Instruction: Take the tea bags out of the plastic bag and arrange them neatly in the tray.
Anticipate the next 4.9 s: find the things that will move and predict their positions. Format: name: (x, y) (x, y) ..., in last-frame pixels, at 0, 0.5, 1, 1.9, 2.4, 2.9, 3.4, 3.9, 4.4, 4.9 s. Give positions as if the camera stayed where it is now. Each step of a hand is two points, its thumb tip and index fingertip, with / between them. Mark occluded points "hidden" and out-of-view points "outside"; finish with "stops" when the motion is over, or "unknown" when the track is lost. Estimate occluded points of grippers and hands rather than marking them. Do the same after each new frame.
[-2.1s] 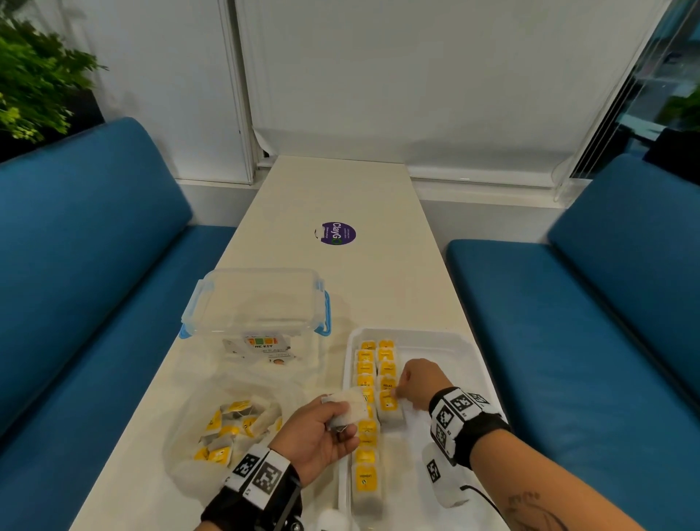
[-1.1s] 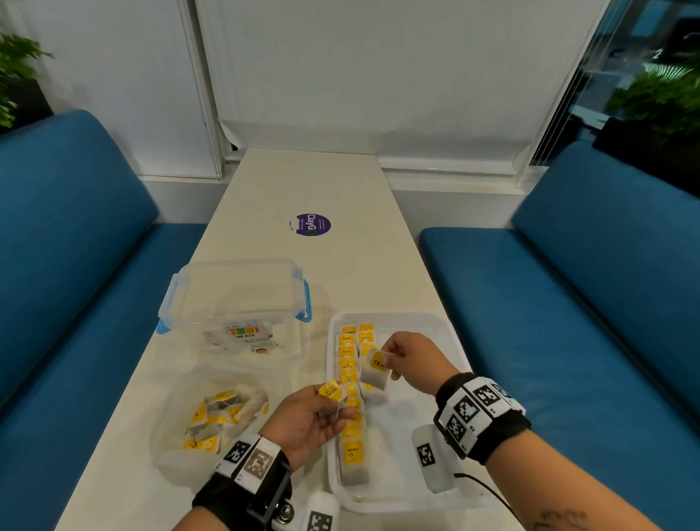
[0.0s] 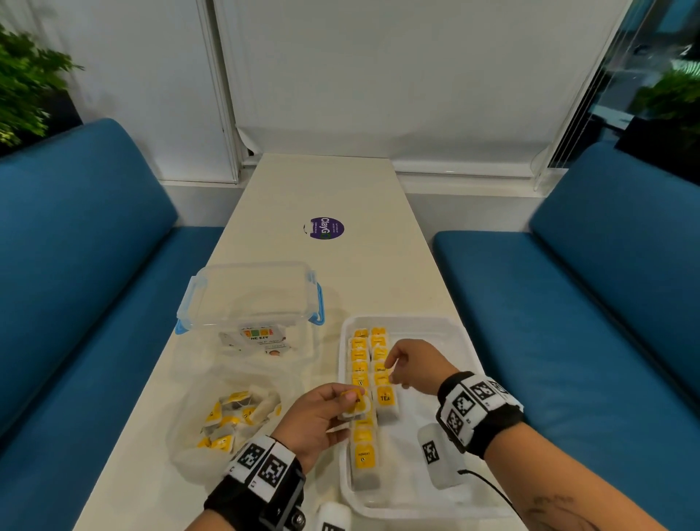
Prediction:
tea bag with yellow tag: (357, 403) (375, 386) (372, 385) (394, 423) (387, 418) stops
left hand: (356, 394)/(362, 392) (368, 376)/(380, 373) (373, 406)/(373, 384) (334, 431)/(355, 401) (336, 430)/(356, 401) (319, 386)/(329, 370) (202, 423)/(212, 411) (176, 449)/(197, 396) (165, 448)/(194, 405) (175, 445)/(197, 404)
right hand: (393, 377)/(390, 369) (371, 386)/(384, 388) (382, 389)/(389, 386) (400, 411)/(399, 412) (390, 414)/(401, 414) (373, 336)/(384, 340) (220, 399)/(216, 401) (238, 441)/(247, 417) (216, 446)/(205, 432) (201, 419)/(198, 414)

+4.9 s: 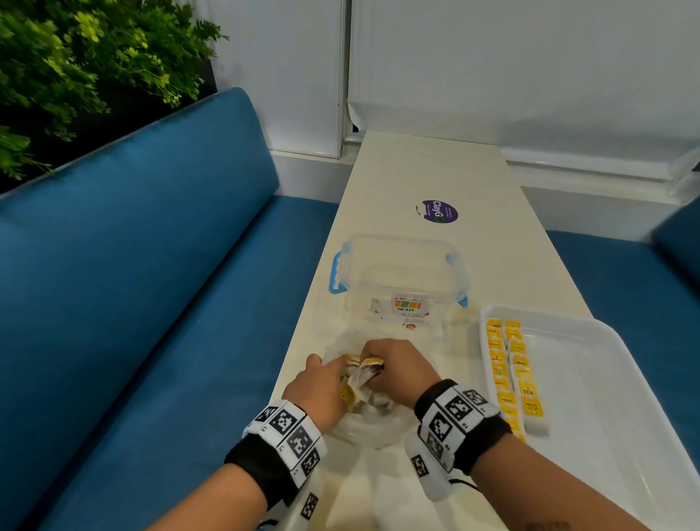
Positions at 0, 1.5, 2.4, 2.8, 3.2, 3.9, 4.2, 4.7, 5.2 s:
bunch of tea bags: (362, 378) (555, 375) (539, 356) (535, 356) (516, 357) (479, 361) (487, 375) (491, 382) (512, 375)
tea bag with yellow tag: hidden hidden (630, 331) (633, 350) (623, 373) (576, 438) (563, 437) (563, 430) (563, 430)
left hand: (341, 392)/(353, 360) (516, 331)/(578, 349) (544, 343)/(570, 352) (543, 345)/(569, 352) (529, 343)/(542, 346) (495, 347)/(508, 349) (495, 361)/(519, 367) (510, 376)/(514, 376) (528, 364)/(541, 367)
right hand: (365, 374)/(359, 369) (550, 371)/(541, 356) (577, 317)/(562, 324) (582, 336)/(587, 328) (587, 364)/(594, 372) (555, 426)/(565, 425) (538, 411)/(543, 412) (543, 400)/(549, 401) (568, 391)/(557, 373)

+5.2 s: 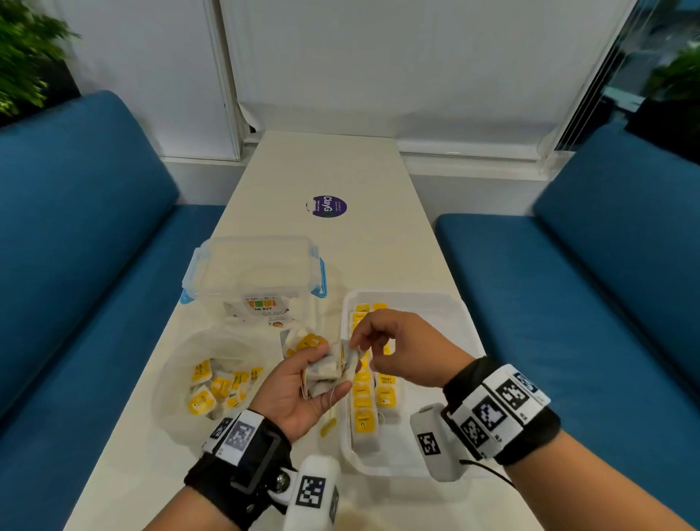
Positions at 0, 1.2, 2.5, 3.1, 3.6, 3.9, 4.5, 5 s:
bunch of tea bags: (316, 359) (293, 348) (294, 357) (312, 352) (315, 357) (315, 356) (306, 362) (302, 364)
tea bag with yellow tag: (350, 358) (397, 338) (389, 414) stops
tea bag with yellow tag: hidden hidden hidden (352, 360) (396, 368) (402, 384) (406, 444) (395, 430)
left hand: (336, 346)/(338, 347) (312, 335)/(317, 337) (312, 348)/(312, 344) (333, 344)/(333, 340) (332, 344)/(343, 351) (332, 344)/(339, 352) (324, 350)/(319, 352) (320, 353)/(317, 354)
right hand: (376, 364)/(352, 350) (404, 333)/(399, 334) (387, 394)/(394, 371) (347, 356)/(358, 356) (393, 347)/(381, 351) (403, 368)/(398, 366) (410, 425)/(400, 420) (396, 416)/(391, 402)

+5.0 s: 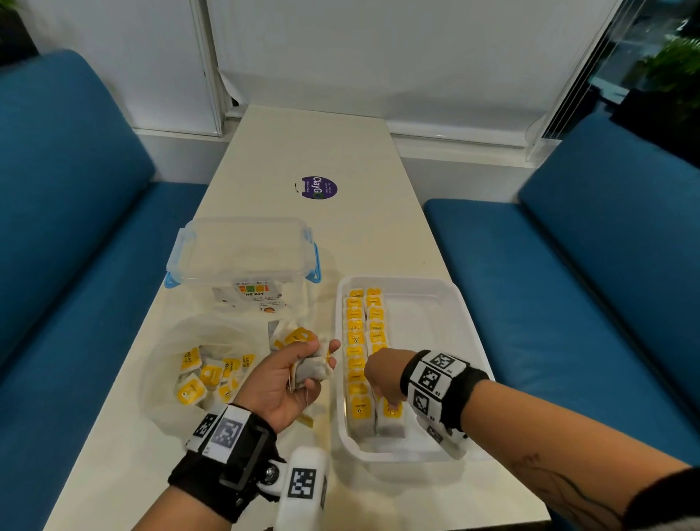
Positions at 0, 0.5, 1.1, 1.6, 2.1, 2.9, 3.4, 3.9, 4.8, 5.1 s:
bunch of tea bags: (300, 353) (306, 347) (326, 344) (319, 349) (326, 319) (314, 344) (339, 354) (331, 342) (356, 337) (364, 331)
tea bag with yellow tag: hidden hidden hidden hidden hidden (355, 367) (390, 343) (390, 333) (393, 326) (400, 324)
left hand: (318, 341)/(316, 342) (324, 335)/(329, 338) (345, 334)/(364, 336) (335, 333)/(352, 343) (336, 304)/(348, 310) (333, 334)/(334, 335) (365, 349)/(370, 347) (362, 338)/(368, 336) (394, 338)/(377, 333) (399, 341)/(387, 319)
right hand: (392, 402)/(387, 387) (388, 346)/(388, 344) (401, 414)/(387, 406) (387, 371)/(377, 367) (347, 394)/(340, 389) (377, 324)/(373, 311) (358, 300)/(356, 286) (369, 315)/(363, 285) (377, 338)/(397, 319) (391, 335)/(416, 327)

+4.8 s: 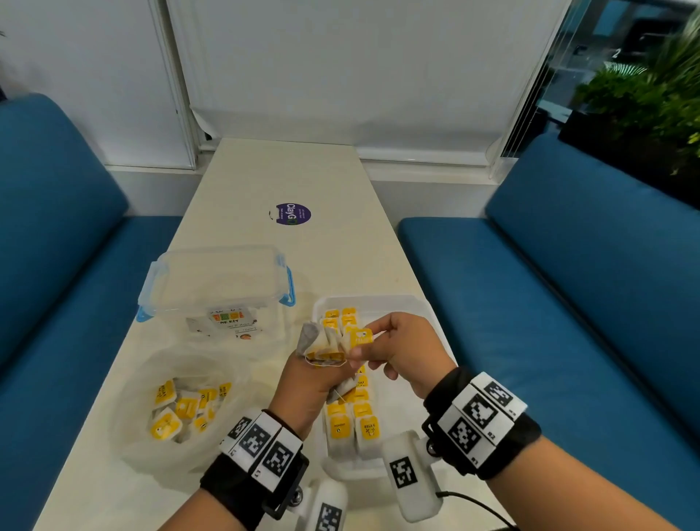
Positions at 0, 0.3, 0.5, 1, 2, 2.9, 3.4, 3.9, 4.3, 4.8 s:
bunch of tea bags: (326, 355) (335, 349) (320, 343) (296, 360) (308, 356) (324, 372) (311, 376) (311, 372) (309, 375) (308, 378)
tea bag with yellow tag: (360, 342) (369, 338) (380, 309) (372, 317) (365, 311) stops
tea bag with yellow tag: hidden hidden hidden hidden hidden (336, 367) (333, 353) (387, 315) (372, 327) (370, 327)
left hand: (363, 353)/(346, 349) (368, 356)/(356, 335) (350, 346)/(336, 324) (323, 356)/(318, 348) (333, 359)/(336, 354) (371, 388)/(358, 372) (300, 333)/(330, 353) (305, 336)/(334, 359) (300, 340)/(329, 361) (300, 344)/(330, 365)
right hand: (347, 354)/(366, 335) (362, 351)/(384, 341) (383, 316)/(400, 307) (366, 314)/(369, 317) (380, 294)/(382, 287) (335, 368)/(329, 360) (335, 366)/(343, 354) (392, 313)/(385, 308) (380, 326)/(375, 321) (380, 321)/(379, 317)

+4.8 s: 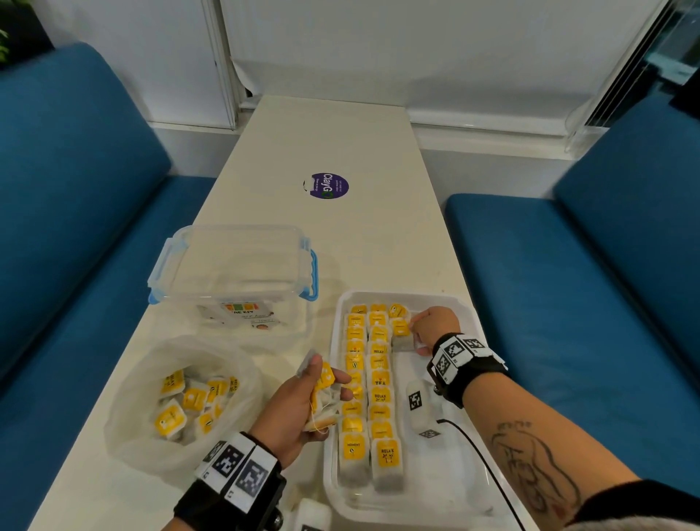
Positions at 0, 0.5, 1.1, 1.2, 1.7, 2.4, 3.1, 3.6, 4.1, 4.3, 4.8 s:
bunch of tea bags: (322, 393) (339, 389) (357, 425) (353, 425) (336, 424) (328, 409) (323, 413) (340, 390) (339, 406) (336, 405) (331, 408)
tea bag with yellow tag: hidden hidden (369, 404) (369, 408) (414, 329) (414, 338) (403, 346) stops
tea bag with yellow tag: hidden hidden hidden hidden hidden hidden hidden (350, 397) (347, 407) (345, 406) (377, 380)
left hand: (316, 351)/(348, 380) (326, 342)/(367, 379) (350, 365)/(393, 399) (347, 361)/(387, 408) (338, 368)/(363, 403) (332, 360)/(355, 386) (323, 366)/(348, 391) (329, 340)/(359, 362) (360, 372)/(358, 363) (353, 365)/(349, 356) (352, 374)/(346, 362)
right hand: (413, 324)/(413, 321) (380, 347)/(381, 342) (376, 406)/(362, 385) (371, 411)/(365, 391) (415, 331)/(425, 323) (424, 337)/(423, 344) (411, 348)/(416, 346) (364, 381)/(369, 365) (352, 408)/(365, 401) (342, 415)/(357, 406) (389, 382)/(390, 372)

